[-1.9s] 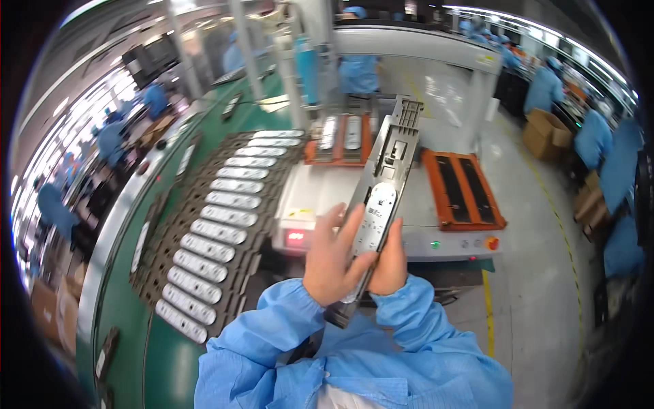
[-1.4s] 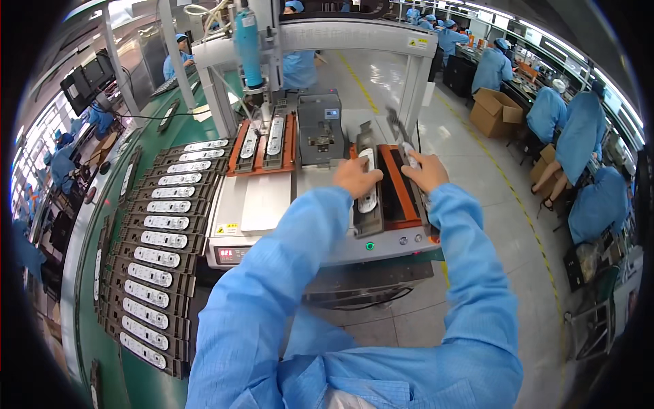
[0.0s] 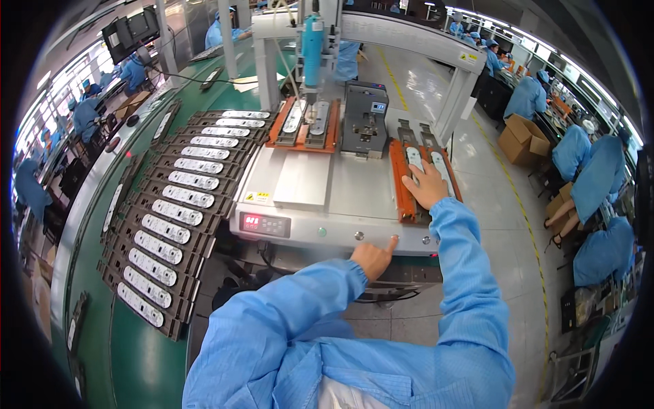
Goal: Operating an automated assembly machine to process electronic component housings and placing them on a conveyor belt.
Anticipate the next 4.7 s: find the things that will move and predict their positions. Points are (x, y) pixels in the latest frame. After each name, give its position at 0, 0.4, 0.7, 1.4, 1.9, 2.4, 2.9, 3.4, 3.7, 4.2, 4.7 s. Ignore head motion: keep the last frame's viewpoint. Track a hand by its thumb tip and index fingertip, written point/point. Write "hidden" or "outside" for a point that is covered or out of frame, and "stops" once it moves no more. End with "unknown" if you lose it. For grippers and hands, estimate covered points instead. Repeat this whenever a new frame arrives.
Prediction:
dark housing with white circuit board: (294, 118) (294, 118) (294, 118) (294, 118) (294, 118) (297, 145) (284, 153) (116, 189) (119, 210) (115, 199) (115, 199)
dark housing with white circuit board: (319, 120) (319, 120) (319, 120) (319, 120) (319, 120) (327, 155) (320, 152) (118, 191) (122, 211) (118, 201) (118, 201)
dark housing with white circuit board: (76, 325) (76, 325) (76, 325) (76, 325) (76, 325) (76, 325) (76, 325) (76, 325) (76, 325) (74, 288) hidden
dark housing with white circuit board: (79, 327) (79, 327) (79, 327) (79, 327) (79, 327) (79, 327) (79, 327) (79, 327) (79, 327) (76, 290) hidden
left hand: (379, 257)/(394, 235) (359, 251)/(381, 222) (184, 252)/(174, 221) (202, 266)/(191, 239) (181, 263)/(173, 236) (309, 171)/(299, 149) (297, 157)/(298, 141) (151, 209)/(137, 185) (141, 234)/(130, 212) (111, 289)/(102, 264) (86, 214)/(62, 164)
right hand: (404, 179)/(414, 164) (407, 171)/(416, 160) (372, 162)/(382, 145) (212, 232)/(212, 210) (213, 214)/(211, 187) (316, 161)/(329, 142) (322, 136)/(335, 116) (187, 243)/(183, 217) (199, 270)/(188, 244) (190, 267)/(181, 241) (158, 249)/(151, 196)

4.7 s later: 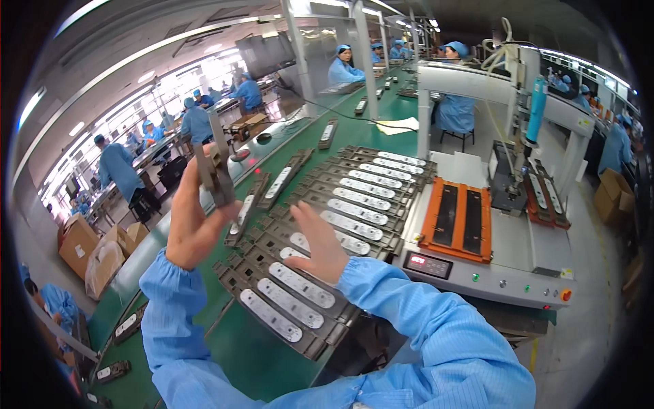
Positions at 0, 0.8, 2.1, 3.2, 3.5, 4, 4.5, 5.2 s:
dark housing with white circuit board: (209, 174) (428, 185) (438, 183) stops
dark housing with white circuit board: (222, 172) (465, 181) (462, 199) (463, 188) stops
left hand: (229, 209)/(209, 152) (421, 203)/(412, 188) (439, 225)/(439, 217) (435, 301)/(448, 265) (360, 254)/(363, 224) (313, 254)/(310, 234) (317, 256)/(313, 236) (307, 252)/(304, 232)
right hand: (288, 262)/(295, 211) (446, 183)/(462, 177) (432, 204)/(439, 189) (445, 193)/(453, 177) (390, 231)/(389, 210) (308, 250)/(309, 229) (312, 252)/(313, 231) (303, 247)/(306, 227)

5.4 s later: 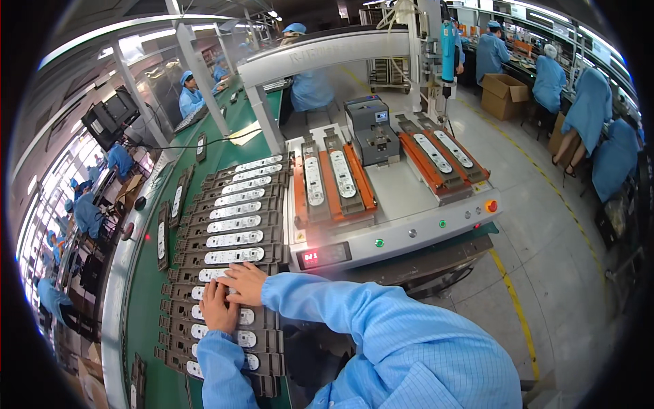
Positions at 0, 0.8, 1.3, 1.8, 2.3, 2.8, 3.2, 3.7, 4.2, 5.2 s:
dark housing with white circuit board: (431, 152) (431, 152) (422, 168) (416, 167) (324, 186) (160, 289) (167, 266) stops
dark housing with white circuit board: (453, 148) (445, 154) (442, 161) (439, 158) (344, 178) (165, 288) (171, 267) stops
dark housing with white circuit board: (136, 387) (136, 387) (136, 387) (136, 387) (136, 387) (136, 387) (136, 387) (148, 374) (76, 313) (423, 155)
dark housing with white circuit board: (139, 388) (139, 388) (139, 388) (139, 388) (139, 388) (139, 388) (139, 388) (152, 376) (88, 300) (452, 148)
left hand: (235, 300)/(222, 283) (352, 208)/(349, 193) (431, 178)/(406, 168) (417, 166)/(405, 163) (338, 238)/(316, 203) (180, 299)/(160, 283) (174, 316)/(154, 300) (171, 367)/(156, 351) (121, 308)/(101, 286) (421, 167)/(411, 166)
right hand: (231, 299)/(221, 278) (443, 162)/(449, 151) (441, 168)/(443, 162) (438, 175)/(443, 161) (353, 202)/(348, 169) (275, 361)/(250, 343) (285, 368)/(259, 348) (269, 367)/(244, 348) (232, 331)/(205, 283) (443, 163)/(446, 154)

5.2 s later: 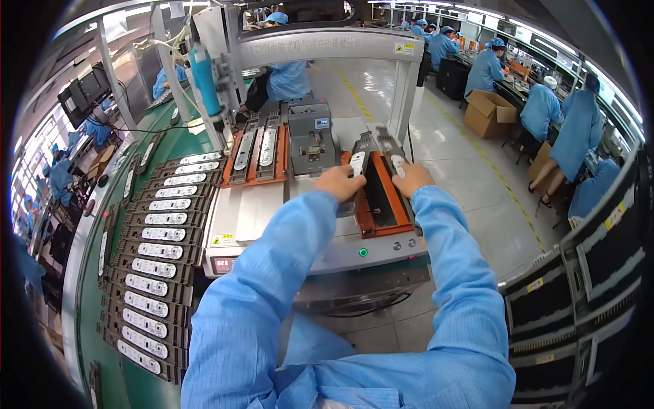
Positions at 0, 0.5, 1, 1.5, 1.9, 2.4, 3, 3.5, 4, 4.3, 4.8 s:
dark housing with white circuit board: (357, 169) (370, 183) (373, 183) (364, 177) (376, 209) stops
dark housing with white circuit board: (398, 164) (394, 168) (401, 180) (397, 197) stops
stacked dark housings with white boards: (94, 387) (94, 387) (94, 387) (94, 387) (94, 387) (105, 383) (82, 362) hidden outside (174, 401) (157, 388)
left hand: (364, 178)/(356, 174) (378, 208)/(375, 193) (369, 213)/(364, 194) (359, 278)/(370, 251) (251, 312)/(248, 277) (123, 371)/(103, 353) (91, 369)/(76, 354) unknown
right hand: (393, 176)/(401, 166) (386, 176)/(394, 167) (388, 176)/(395, 166) (365, 196)/(373, 173) (279, 242)/(269, 216) (195, 378)/(170, 357) (198, 380)/(171, 360) unknown

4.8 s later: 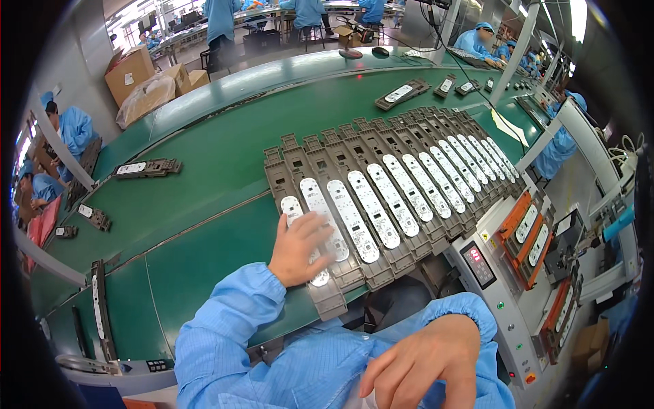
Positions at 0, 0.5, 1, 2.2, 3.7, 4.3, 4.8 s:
dark housing with white circuit board: (526, 223) (526, 223) (526, 223) (526, 223) (526, 223) (506, 200) (482, 193)
dark housing with white circuit board: (539, 244) (539, 244) (539, 244) (539, 244) (539, 244) (515, 221) (513, 230)
left hand: (327, 255)/(326, 227) (312, 239)/(316, 223) (287, 207)/(289, 202) (293, 227)/(296, 223) (320, 199)/(328, 190) (490, 221)/(486, 192) (484, 195)/(482, 192)
right hand: outside (379, 378)/(330, 365) (318, 291)/(305, 252) unknown

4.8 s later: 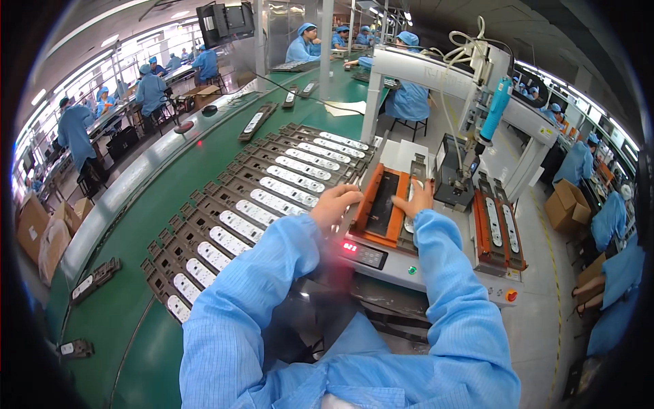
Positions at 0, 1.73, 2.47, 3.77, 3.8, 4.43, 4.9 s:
dark housing with white circuit board: (347, 199) (192, 164) stops
dark housing with white circuit board: (413, 202) (194, 167) stops
dark housing with white circuit board: (94, 280) (98, 284) (80, 166) (392, 193) (394, 194) (386, 190) (380, 191)
dark housing with white circuit board: (92, 278) (96, 281) (119, 162) (413, 206) (415, 207) (414, 204) (407, 207)
left hand: (358, 195)/(359, 190) (126, 268)/(124, 246) (71, 191)/(65, 126) (401, 210)/(382, 194) (402, 210)/(383, 195) (392, 207)/(377, 190) (386, 209)/(370, 195)
right hand: (403, 199)/(414, 180) (230, 249)/(232, 225) (173, 230)/(159, 162) (406, 207)/(418, 201) (406, 207)/(417, 198) (404, 204)/(413, 191) (397, 205)/(407, 191)

